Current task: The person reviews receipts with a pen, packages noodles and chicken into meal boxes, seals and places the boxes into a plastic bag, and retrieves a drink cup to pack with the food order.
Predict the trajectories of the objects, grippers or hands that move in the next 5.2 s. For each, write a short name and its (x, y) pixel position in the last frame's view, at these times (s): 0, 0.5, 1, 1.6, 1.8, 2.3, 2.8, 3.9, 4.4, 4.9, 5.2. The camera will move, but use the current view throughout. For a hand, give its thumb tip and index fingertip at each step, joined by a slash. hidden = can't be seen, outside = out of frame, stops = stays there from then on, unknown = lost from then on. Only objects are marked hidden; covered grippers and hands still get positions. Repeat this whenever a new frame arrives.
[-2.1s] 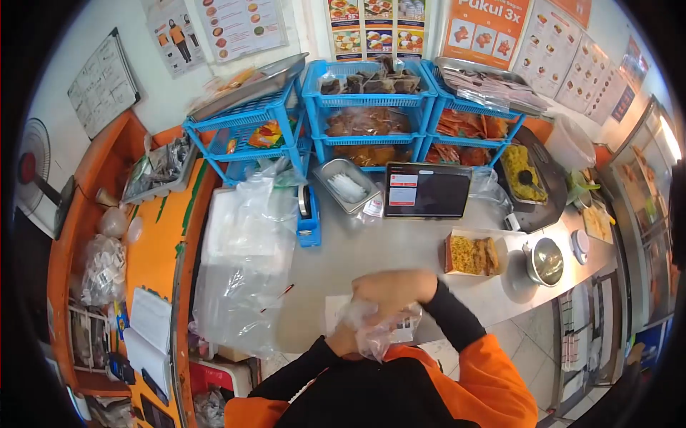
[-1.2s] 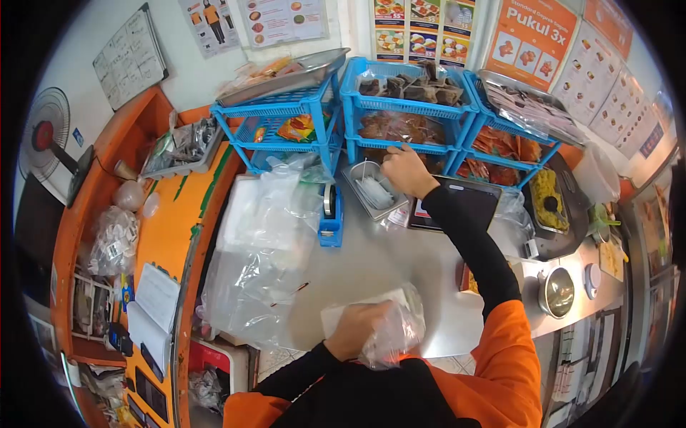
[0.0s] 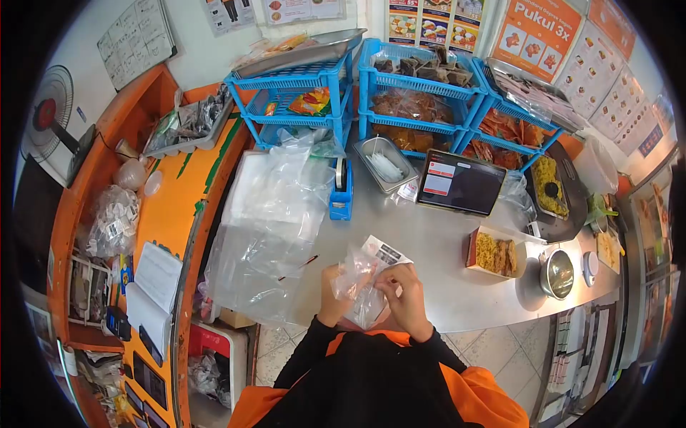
meal box wrapped in clear bag: (367, 282) (367, 285) (367, 286) (369, 293) (368, 285) (269, 264) (169, 194) stops
clear plastic bag: (257, 257) (257, 257) (257, 257) (257, 257) (257, 257) (257, 244) (257, 231) (360, 286) (358, 293) (377, 237) (372, 240)
left hand: (370, 274)/(369, 261) (376, 270)/(373, 259) (376, 272)/(375, 262) (371, 277)/(370, 267) (375, 269)/(371, 265) (215, 255)/(225, 250) (187, 216)/(174, 220) (299, 255)/(287, 250) (308, 280)/(324, 255) (333, 242)/(336, 227) (320, 262)/(304, 245)
right hand: (378, 284)/(383, 281) (380, 272)/(393, 257) (381, 277)/(386, 247) (385, 273)/(387, 265) (384, 282)/(388, 282) (332, 198)/(332, 194) (277, 177)/(284, 164) (436, 283)/(441, 296) (434, 291)/(429, 263) (563, 247)/(562, 240) (537, 226)/(534, 222)

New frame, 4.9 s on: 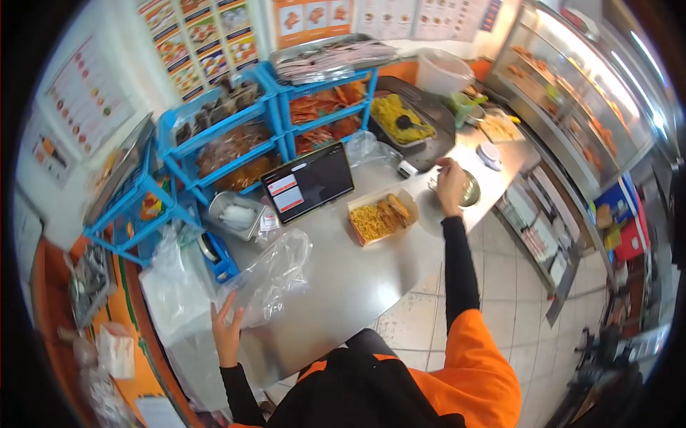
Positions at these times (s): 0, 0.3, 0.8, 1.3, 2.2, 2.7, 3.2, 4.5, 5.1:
paper order receipt: (407, 169) (403, 174) (301, 301) (307, 368) (332, 283) hidden hidden (325, 279) (395, 252)
thin red pen: (235, 343) (235, 343) (235, 343) (225, 353) (352, 269) (355, 284) (368, 283) (321, 275) (319, 278)
small sauce sachet: hidden hidden hidden hidden hidden hidden hidden (160, 242) (177, 230)
left hand: (236, 311)/(229, 298) (232, 337)/(212, 333) (315, 326)/(309, 310) (309, 369)/(303, 362) (344, 308)/(323, 275) unknown
right hand: (439, 169)/(433, 164) (409, 163)/(403, 162) (313, 295)/(301, 272) (231, 348)/(229, 345) (342, 280)/(341, 281) (343, 291)/(339, 290) (354, 292)/(351, 291) (321, 273)/(338, 276) (383, 307)/(386, 314)

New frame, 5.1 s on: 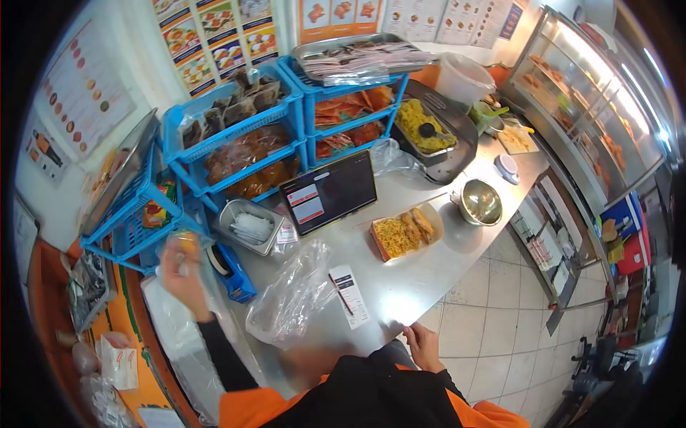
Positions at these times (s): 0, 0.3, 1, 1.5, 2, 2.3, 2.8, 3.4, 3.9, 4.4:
black mesh food cover: (434, 131) (434, 131) (424, 131) (449, 98) (450, 68) (448, 68) (447, 73) (451, 72) (450, 83) (453, 82)
black serving scoop: (428, 131) (428, 131) (428, 131) (428, 131) (425, 133) (421, 129) (416, 130) (422, 127) (463, 207) (441, 205)
small sauce sachet: (185, 243) (402, 243) (416, 241) stops
left hand: (194, 249)/(183, 241) (405, 250)/(409, 243) (441, 182)/(436, 190) (453, 131)/(456, 134) (441, 82)/(444, 82) (437, 83)/(438, 81) (435, 87)/(436, 88) (439, 83)/(439, 84) (448, 89)/(445, 94) (442, 92)/(439, 96)
right hand: (407, 326)/(408, 333) (432, 288)/(434, 291) (472, 136)/(468, 148) (479, 169)/(484, 166) (451, 142)/(448, 138) (443, 129)/(439, 125) (430, 136)/(429, 136) (441, 127)/(436, 131) (488, 194)/(482, 196) (472, 198)/(467, 199)

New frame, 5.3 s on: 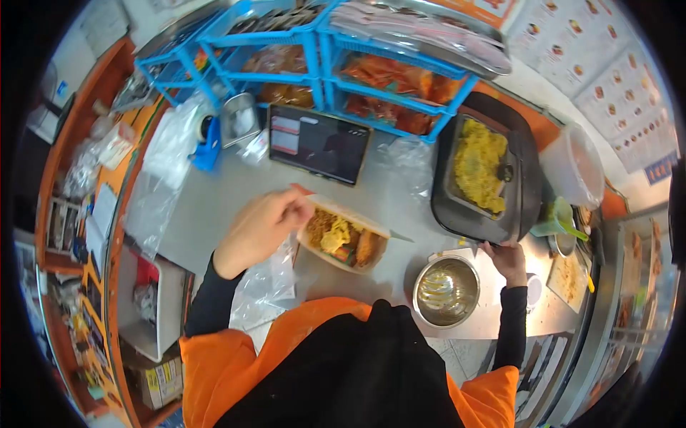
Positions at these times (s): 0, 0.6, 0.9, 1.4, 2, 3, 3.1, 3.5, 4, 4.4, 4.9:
cardboard meal box of noodles and chicken: (343, 238) (343, 238) (343, 238) (343, 238) (343, 238) (343, 238) (343, 238) (343, 238) (309, 235) (307, 239) (286, 218)
clear plastic bag: (263, 291) (225, 215) (197, 194) stops
paper order receipt: (287, 274) (287, 274) (277, 260) (244, 248) (243, 235) (240, 234) (240, 234) (234, 230) (211, 253) stops
thin red pen: hidden (290, 239) (289, 237) (240, 252) (240, 262) (257, 269) (258, 268) (225, 240) (225, 240) (225, 240) hidden
left hand: (300, 219)/(308, 214) (213, 195)/(210, 189) (272, 262)/(273, 247) (249, 241)/(243, 230) (246, 236)/(250, 223) unknown
right hand: (503, 242)/(495, 233) (310, 270)/(316, 273) (289, 246)/(304, 250) (245, 251)/(251, 247) (245, 259)/(251, 259) (260, 266)/(258, 263) (262, 261)/(260, 260) (266, 230)/(276, 232) (344, 253)/(352, 242) (323, 264)/(333, 257) (305, 233)/(326, 213)

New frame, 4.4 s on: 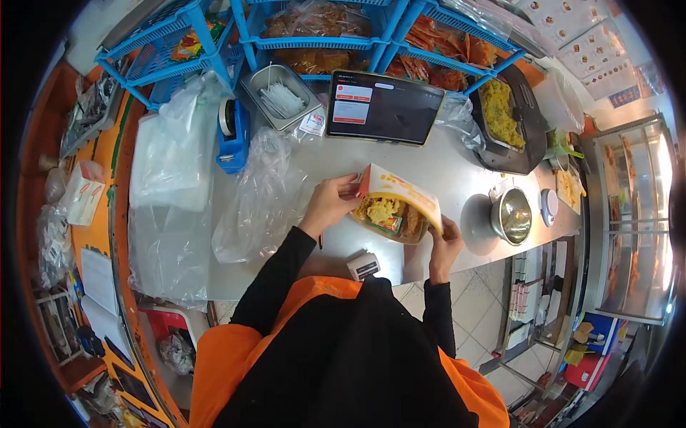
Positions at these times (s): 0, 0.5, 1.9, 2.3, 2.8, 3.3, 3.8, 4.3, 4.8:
cardboard meal box of noodles and chicken: (397, 209) (383, 192) (379, 189) (374, 185) (382, 202) (382, 202) (382, 202) (382, 202) (403, 205)
paper order receipt: (363, 265) (363, 265) (363, 265) (363, 265) (363, 265) (292, 278) (210, 268) (371, 226) (409, 203)
left hand: (354, 195)/(354, 172) (369, 206)/(361, 172) (379, 217)/(385, 196) (377, 217)/(381, 192) (375, 235)/(375, 209) (303, 281)/(294, 269) (237, 262)/(191, 239) (382, 225)/(374, 170) (389, 199)/(380, 168)
right hand: (433, 224)/(438, 215) (411, 201)/(424, 176) (239, 172)/(239, 172) (382, 187)/(370, 186) (401, 219)/(416, 199) (215, 146)/(222, 148) (244, 179)/(243, 174) (435, 201)/(428, 196) (442, 193)/(447, 195)

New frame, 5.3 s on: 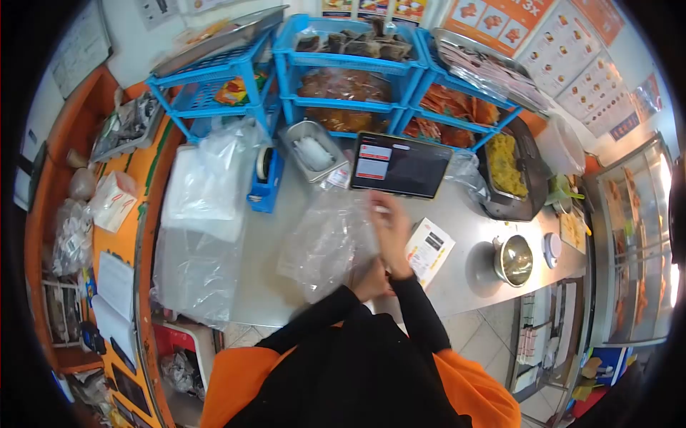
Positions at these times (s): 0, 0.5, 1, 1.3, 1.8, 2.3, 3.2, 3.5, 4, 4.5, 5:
cardboard meal box of noodles and chicken: (427, 253) (419, 254) (423, 252) (423, 254) (421, 251) (401, 257) (249, 276) (192, 244) (192, 244) (211, 278) (237, 282)
clear plastic bag: (327, 241) (327, 241) (327, 241) (327, 241) (327, 241) (333, 242) (262, 268) (196, 242) (196, 242) (217, 270) (239, 274)
paper order receipt: (428, 250) (425, 254) (425, 251) (425, 254) (424, 251) (401, 253) (266, 254) (216, 251) (216, 251) (231, 269) hidden
left hand: (404, 275)/(389, 258) (411, 278)/(393, 265) (408, 276)/(396, 269) (410, 276)/(391, 267) (366, 290)/(364, 267) (301, 291)/(303, 269) (126, 234)/(130, 192) (134, 129)/(134, 126) (103, 125)/(103, 120) (193, 268)/(192, 246) (124, 175)/(127, 172)
right hand: (369, 211)/(372, 197) (254, 207)/(258, 208) (406, 273)/(403, 280) (421, 285)/(429, 299) (420, 295)/(431, 279) (424, 264)/(380, 240) (270, 280)/(253, 255) (236, 284)/(239, 274) (218, 249)/(214, 224) (214, 230)/(214, 217) (234, 272)/(228, 256)

